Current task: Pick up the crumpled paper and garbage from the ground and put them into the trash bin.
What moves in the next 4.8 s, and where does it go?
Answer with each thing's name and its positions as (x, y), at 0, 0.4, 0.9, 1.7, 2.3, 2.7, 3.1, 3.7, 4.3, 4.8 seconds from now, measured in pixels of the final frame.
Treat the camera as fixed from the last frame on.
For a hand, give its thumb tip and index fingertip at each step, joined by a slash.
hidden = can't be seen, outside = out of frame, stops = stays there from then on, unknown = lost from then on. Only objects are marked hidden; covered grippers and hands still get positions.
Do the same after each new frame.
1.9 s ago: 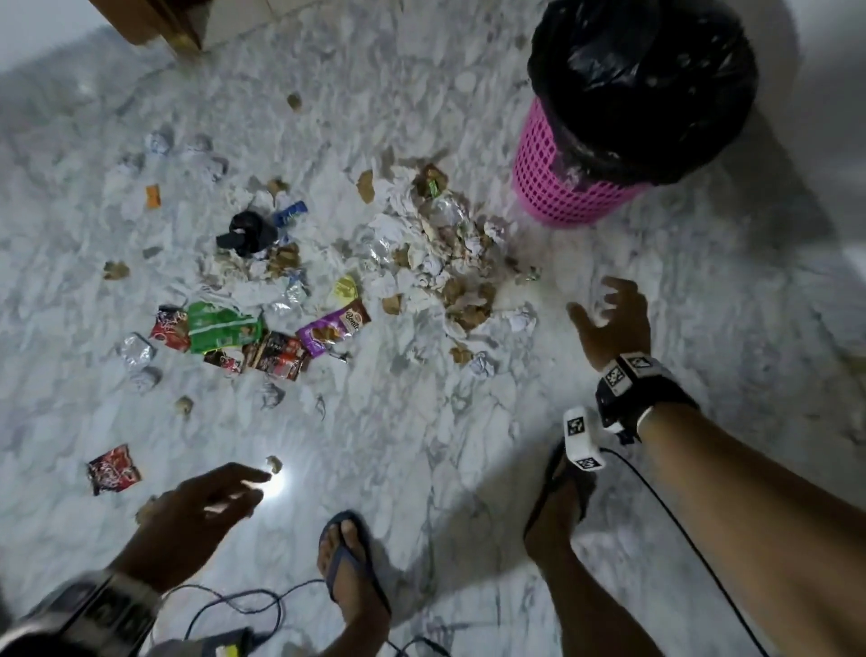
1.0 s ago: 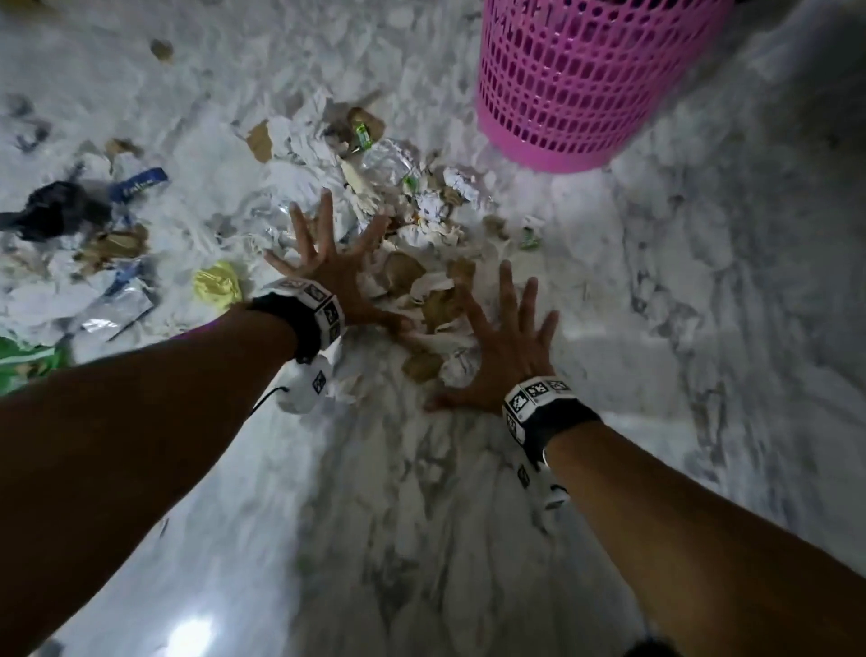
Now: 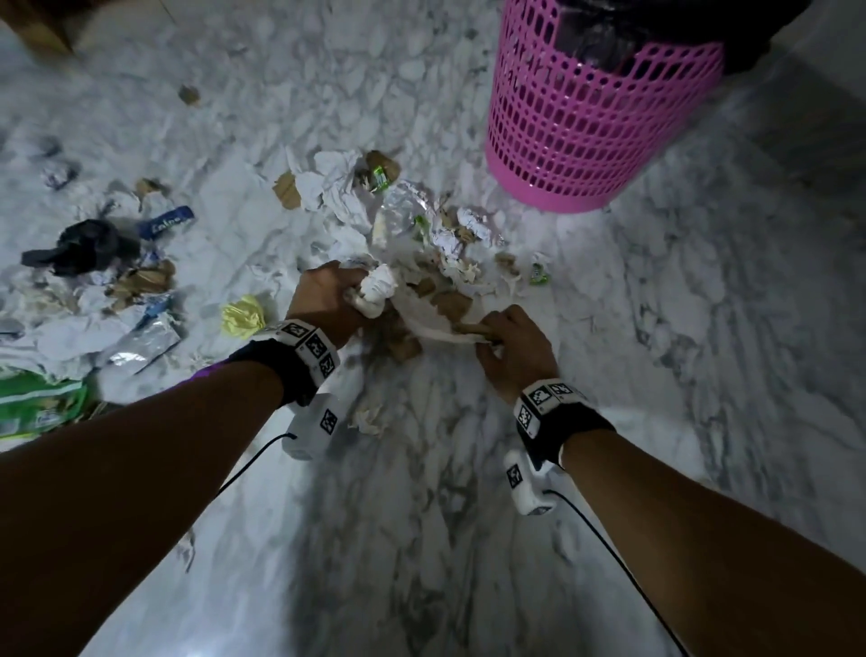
bunch of crumpled white paper: (375, 287) (359, 168) outside outside hidden hidden hidden hidden hidden hidden
torn white paper with brown scraps: (447, 322) (527, 239) outside outside hidden hidden hidden hidden hidden hidden
wad of paper and cardboard scraps: (457, 244) (457, 244) (457, 244) (457, 244) (457, 244) (457, 244) (457, 244) (457, 244) (428, 268) (426, 267)
left hand: (362, 300)/(370, 309) (369, 189)/(367, 172) outside outside (507, 122)/(506, 77) (433, 343)/(419, 306) (376, 428)/(381, 321) (366, 471)/(359, 333) (401, 372)/(365, 277) (394, 324)/(353, 262)
right hand: (480, 347)/(479, 336) (562, 231)/(566, 213) outside outside (746, 3)/outside (663, 302)/(662, 285) (584, 314)/(584, 295) (445, 353)/(465, 227) (425, 314)/(411, 233) (424, 303)/(409, 245)

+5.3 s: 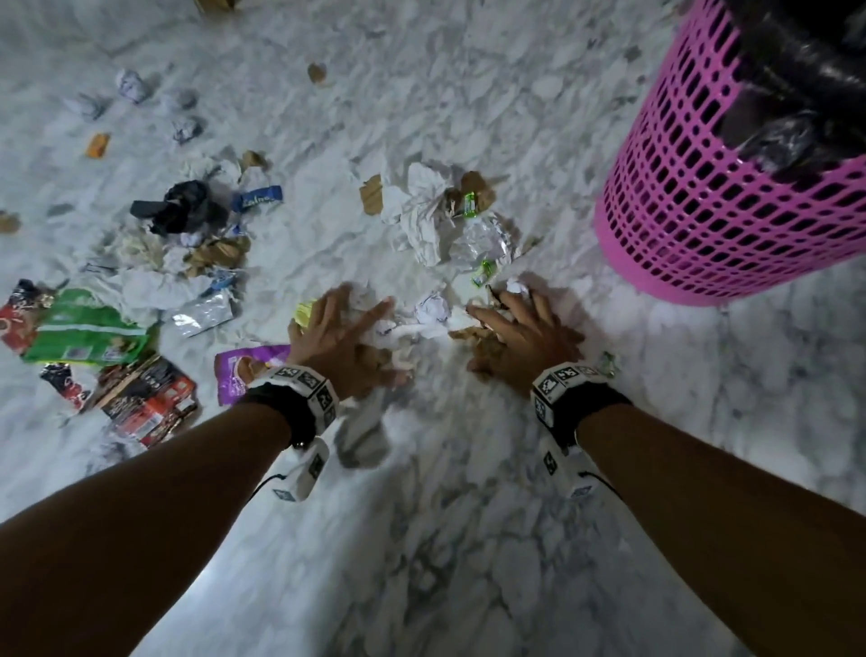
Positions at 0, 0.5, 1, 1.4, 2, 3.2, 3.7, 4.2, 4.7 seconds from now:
yellow wrapper with paper scraps: (306, 314) (385, 350) (428, 329) (466, 330) (393, 327) (462, 327) (416, 331) (409, 333) (446, 268)
wad of paper and cardboard scraps: (480, 322) (481, 337) (538, 325) (623, 320) (590, 357) (591, 363) (562, 403) (560, 374) (643, 313)
left hand: (409, 377)/(391, 299) (384, 357)/(393, 350) (464, 347)/(431, 323) (453, 335)/(461, 324) (414, 347)/(396, 335) (470, 351)/(462, 339) (423, 354)/(408, 346) (418, 352)/(434, 344) (487, 286)/(475, 280)
right hand: (467, 363)/(472, 309) (481, 359)/(478, 333) (526, 339)/(535, 319) (604, 329)/(624, 318) (576, 369)/(596, 363) (574, 380)/(595, 371) (539, 418)/(566, 397) (549, 388)/(558, 381) (605, 319)/(617, 323)

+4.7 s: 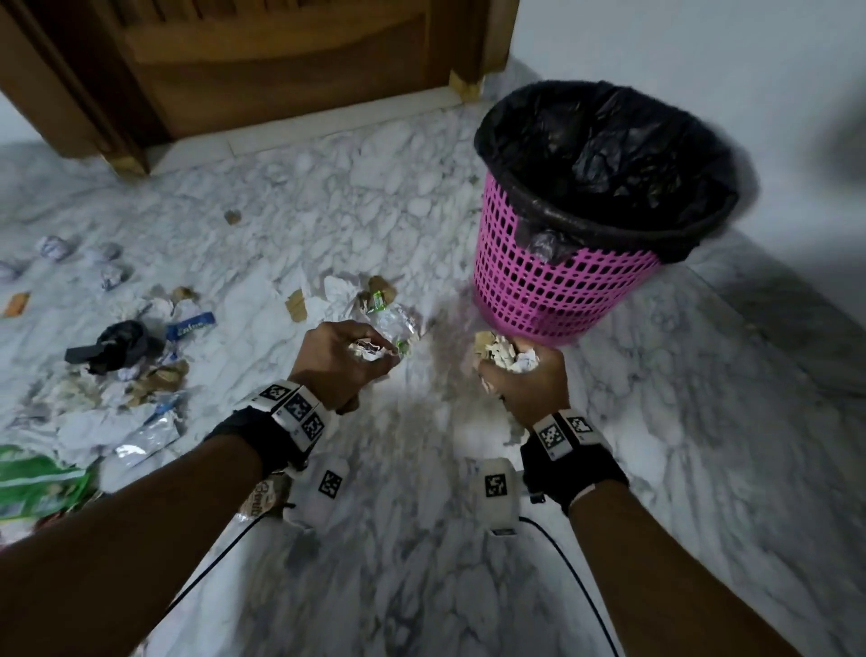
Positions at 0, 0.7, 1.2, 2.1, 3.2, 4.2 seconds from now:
wad of paper and cardboard scraps: (505, 354) (611, 180) hidden hidden hidden hidden
black plastic bag with scraps: (116, 347) hidden hidden (107, 339) (175, 367) (221, 335)
crumpled white tissue: (338, 298) (338, 298) (338, 298) (338, 298) (313, 318) (427, 318)
small blue wrapper: (189, 325) (189, 325) (189, 325) (189, 325) (189, 325) (256, 364)
left hand: (399, 356)/(390, 354) (633, 137)/(614, 121) (508, 133)/(491, 108) (138, 392)/(107, 323) (171, 396)/(166, 390) (239, 341)/(214, 345)
right hand: (481, 362)/(489, 363) (626, 134)/(654, 129) (608, 119)/(614, 114) (286, 323)/(343, 251) (327, 340)/(325, 316) (412, 326)/(436, 310)

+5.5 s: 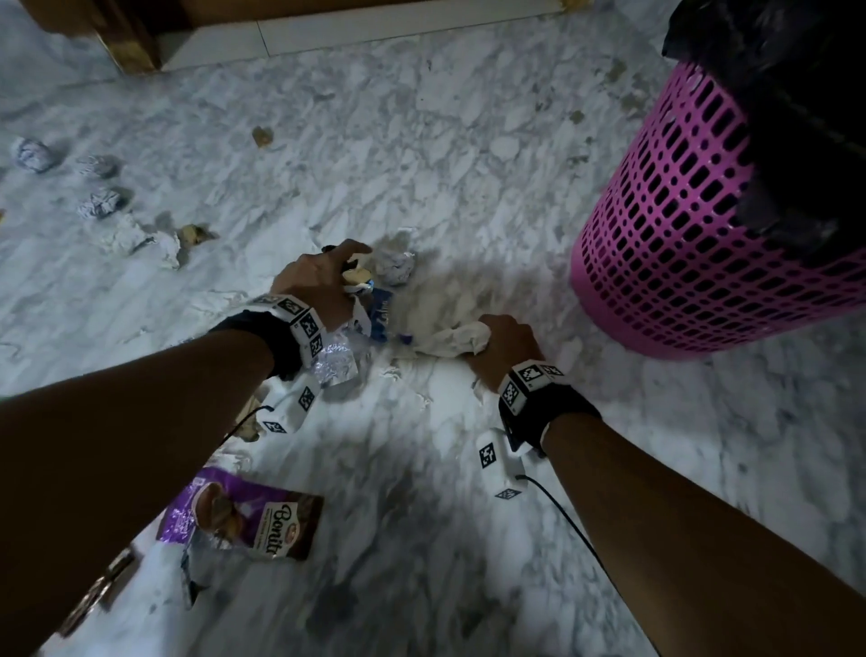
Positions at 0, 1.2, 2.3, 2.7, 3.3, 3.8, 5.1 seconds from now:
black plastic bag with scraps: (355, 271) outside (844, 98) hidden hidden hidden hidden
crumpled white tissue: (453, 340) outside outside hidden hidden hidden hidden
small blue wrapper: (379, 314) (413, 315) (413, 315) (413, 315) (413, 315) (384, 332) hidden
crumpled brown paper scrap: hidden (240, 411) (240, 411) (240, 411) (240, 411) (254, 379) (260, 372)
left hand: (358, 291)/(369, 254) (532, 14)/outside outside outside (242, 449)/(209, 325) (265, 374)/(244, 296) (295, 318)/(261, 346)
right hand: (468, 355)/(475, 350) (671, 58)/(674, 36) outside outside (378, 387)/(411, 285) (364, 362)/(367, 309) (500, 311)/(520, 351)

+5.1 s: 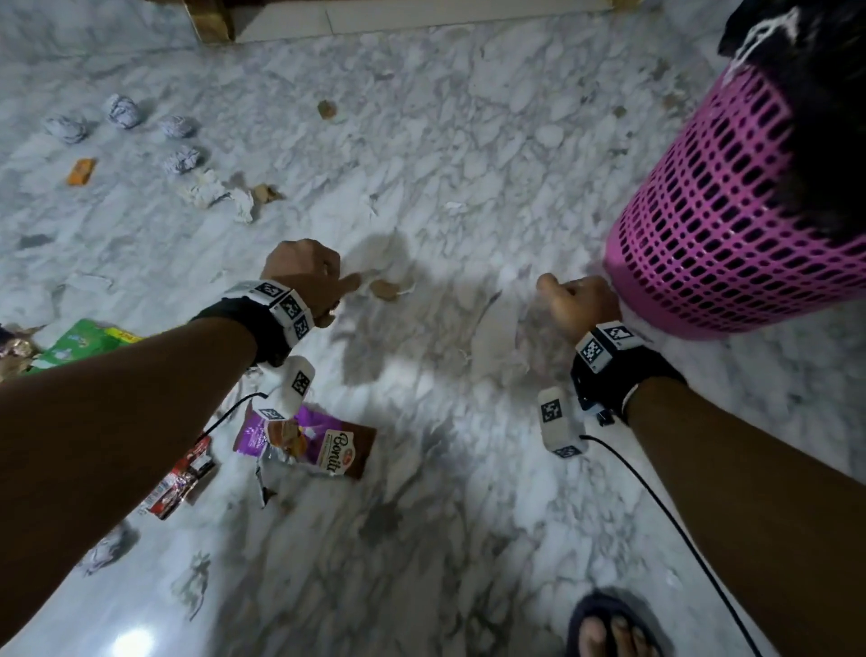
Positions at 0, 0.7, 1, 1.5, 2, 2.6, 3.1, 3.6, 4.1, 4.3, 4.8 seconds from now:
small blue wrapper: hidden (529, 342) (519, 328) (482, 346) (357, 397) (301, 442) (263, 342) (224, 389) (227, 390) (238, 371) (337, 256)
purple snack wrapper: (304, 440) (304, 440) (304, 440) (304, 440) (304, 440) (269, 433) (239, 346) (193, 359) (204, 380) (209, 374) (303, 249)
green snack bag: (84, 344) (84, 344) (84, 344) (84, 344) (84, 344) (56, 381) (70, 391) (68, 403) (112, 413) (110, 414) (108, 287)
red and black wrapper: (179, 480) (179, 480) (179, 480) (179, 480) (179, 480) (152, 516) (125, 458) (119, 455) (107, 425) (98, 398) (60, 289)
small tan scrap: (386, 289) (374, 289) (350, 285) hidden hidden hidden hidden hidden hidden hidden hidden
left hand: (362, 271)/(333, 292) (391, 291)/(378, 291) (359, 285)/(351, 284) (300, 316)/(278, 344) (185, 345)/(150, 380) (190, 481)/(146, 375) (138, 424)/(121, 390) (154, 440)/(125, 405) (131, 443)/(122, 429) (120, 436)/(115, 421) (114, 320)/(112, 301)
right hand: (546, 278)/(563, 313) (511, 348)/(522, 349) (509, 340)/(522, 342) (466, 359)/(481, 365) (359, 416)/(352, 393) (292, 456)/(286, 439) (264, 375)/(240, 338) (198, 435)/(198, 356) (230, 401)/(203, 390) (228, 386)/(221, 369) (312, 277)/(307, 254)

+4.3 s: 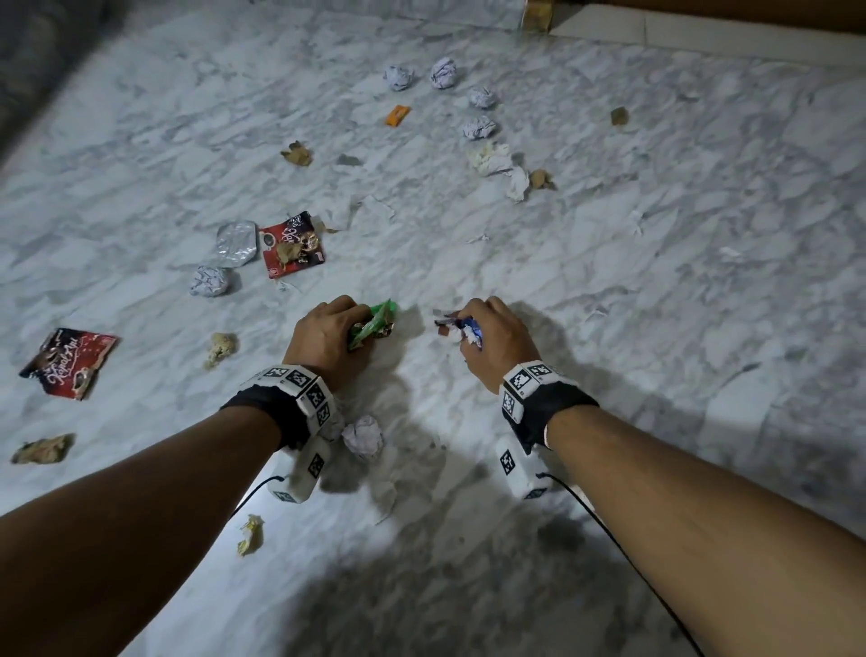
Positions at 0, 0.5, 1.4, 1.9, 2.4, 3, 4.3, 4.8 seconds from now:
small blue wrapper: (468, 329) (660, 260) outside hidden hidden hidden hidden hidden
purple snack wrapper: (448, 322) (630, 247) outside hidden hidden hidden hidden hidden
green snack bag: (374, 322) (451, 228) hidden outside outside hidden hidden hidden
red and black wrapper: (406, 308) (488, 215) hidden hidden hidden hidden hidden hidden
crumpled white paper ball: (361, 435) (361, 435) (361, 435) (361, 435) (361, 435) (361, 435) (348, 430) (338, 347)
yellowish paper scrap: (250, 535) (250, 535) (250, 535) (250, 535) (250, 535) (250, 535) (209, 488) hidden
left hand: (370, 343)/(371, 329) (446, 250)/(453, 234) unknown
right hand: (465, 340)/(464, 322) (638, 277)/(646, 254) outside outside outside (485, 253)/(470, 186) (341, 448)/(332, 439) (305, 385)/(314, 361)

